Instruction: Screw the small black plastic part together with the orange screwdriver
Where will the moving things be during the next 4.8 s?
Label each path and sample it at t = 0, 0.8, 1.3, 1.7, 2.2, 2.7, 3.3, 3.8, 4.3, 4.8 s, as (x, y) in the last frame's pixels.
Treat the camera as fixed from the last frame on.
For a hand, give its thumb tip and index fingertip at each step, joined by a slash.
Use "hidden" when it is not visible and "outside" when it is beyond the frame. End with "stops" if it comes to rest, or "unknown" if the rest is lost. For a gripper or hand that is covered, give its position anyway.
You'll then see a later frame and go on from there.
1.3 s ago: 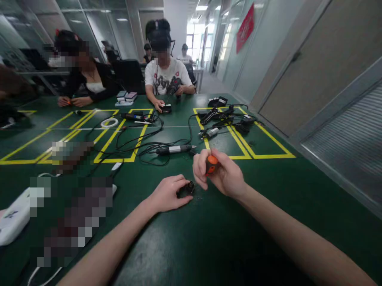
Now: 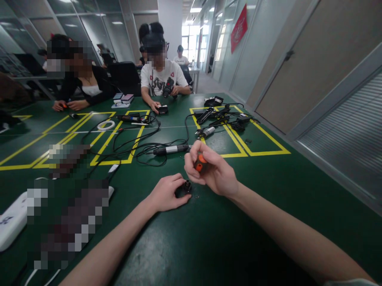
orange and black screwdriver: (200, 163) (204, 167) (205, 164) (206, 171) (204, 175) (205, 166) (202, 164) (200, 163) (197, 160) (200, 167)
right hand: (201, 150)/(197, 164) (209, 153)/(199, 167) (208, 145)/(201, 160) (214, 153)/(202, 171) (208, 156)/(200, 181) (207, 146)/(198, 172) (207, 147)/(196, 162) (202, 151)/(194, 165) (183, 171)/(193, 168) (181, 179)/(194, 181)

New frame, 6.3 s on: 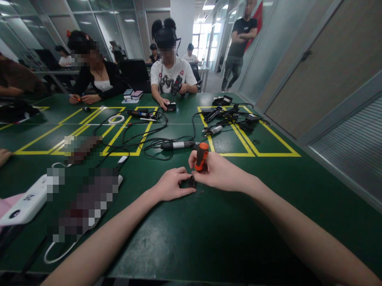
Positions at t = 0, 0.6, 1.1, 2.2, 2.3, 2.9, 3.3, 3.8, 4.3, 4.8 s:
orange and black screwdriver: (201, 159) (197, 159) (204, 160) (206, 160) (209, 161) (198, 156) (203, 162) (201, 159) (201, 157) (193, 160)
right hand: (194, 175)/(194, 172) (191, 174)/(193, 173) (194, 175)/(193, 172) (194, 176)/(192, 170) (193, 174)/(193, 172) (193, 174)/(193, 173) (185, 171)/(197, 178) (191, 174)/(192, 168) (196, 171)/(192, 167) (189, 175)/(186, 164)

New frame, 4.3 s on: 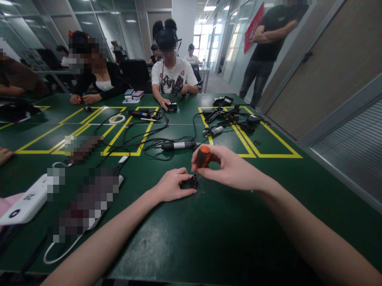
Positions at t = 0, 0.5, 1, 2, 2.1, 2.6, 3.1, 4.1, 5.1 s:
orange and black screwdriver: (202, 158) (194, 161) (220, 168) (207, 166) (205, 167) (209, 165) (208, 167) (212, 166) (211, 167)
right hand: (197, 172)/(193, 167) (190, 176)/(187, 165) (206, 172)/(201, 181) (197, 176)/(194, 171) (197, 178)/(199, 167) (199, 177)/(199, 170) (200, 178)/(200, 172) (202, 178)/(199, 167) (199, 178)/(197, 170)

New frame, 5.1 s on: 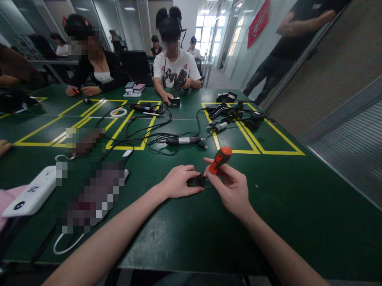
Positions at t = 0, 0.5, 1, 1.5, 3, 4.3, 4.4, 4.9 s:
right hand: (207, 172)/(204, 165) (206, 171)/(206, 161) (206, 171)/(203, 165) (206, 170)/(207, 162) (207, 169)/(209, 160) (211, 170)/(204, 165) (211, 169)/(204, 163) (208, 171)/(213, 165)

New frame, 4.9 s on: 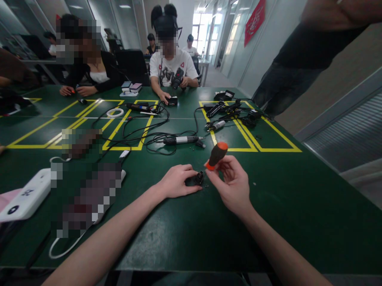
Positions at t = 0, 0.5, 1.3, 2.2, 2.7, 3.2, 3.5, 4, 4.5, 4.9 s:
orange and black screwdriver: (215, 157) (218, 155) (216, 154) (208, 153) (207, 151) (208, 153) (206, 153) (194, 148) (204, 147) (203, 152)
small black plastic part: (195, 180) (195, 179) (195, 180) (199, 179) (199, 179) (203, 182) (204, 180) (205, 177) stops
left hand: (201, 189)/(195, 183) (202, 189)/(195, 183) (202, 190)/(196, 182) (199, 164)/(204, 150) (213, 169)/(206, 160) (222, 172)/(216, 162) (211, 168)/(209, 169) (213, 164)/(197, 125) (206, 157)/(224, 130) (211, 157)/(215, 148)
right hand: (206, 170)/(211, 164) (207, 169)/(204, 158) (206, 168)/(204, 160) (205, 168)/(204, 156) (209, 167)/(211, 169) (201, 186)/(193, 179) (199, 184)/(194, 177) (200, 184)/(197, 166) (204, 182)/(196, 175) (203, 182)/(195, 174)

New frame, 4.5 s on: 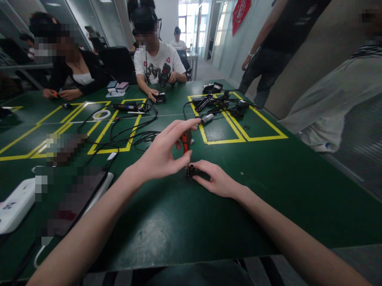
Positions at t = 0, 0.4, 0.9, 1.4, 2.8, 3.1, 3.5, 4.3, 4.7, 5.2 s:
orange and black screwdriver: (186, 143) (185, 148) (186, 150) (192, 150) hidden (192, 157) (187, 146) (177, 149) (183, 147) (179, 151)
left hand: (189, 152)/(203, 123) (194, 152)/(197, 143) (192, 155)/(199, 148) (196, 158)/(206, 160) (200, 145)/(213, 151) (209, 146)/(210, 152) (204, 125)/(196, 147) (180, 149)/(187, 146) (190, 155)/(190, 151) (194, 159)/(176, 165)

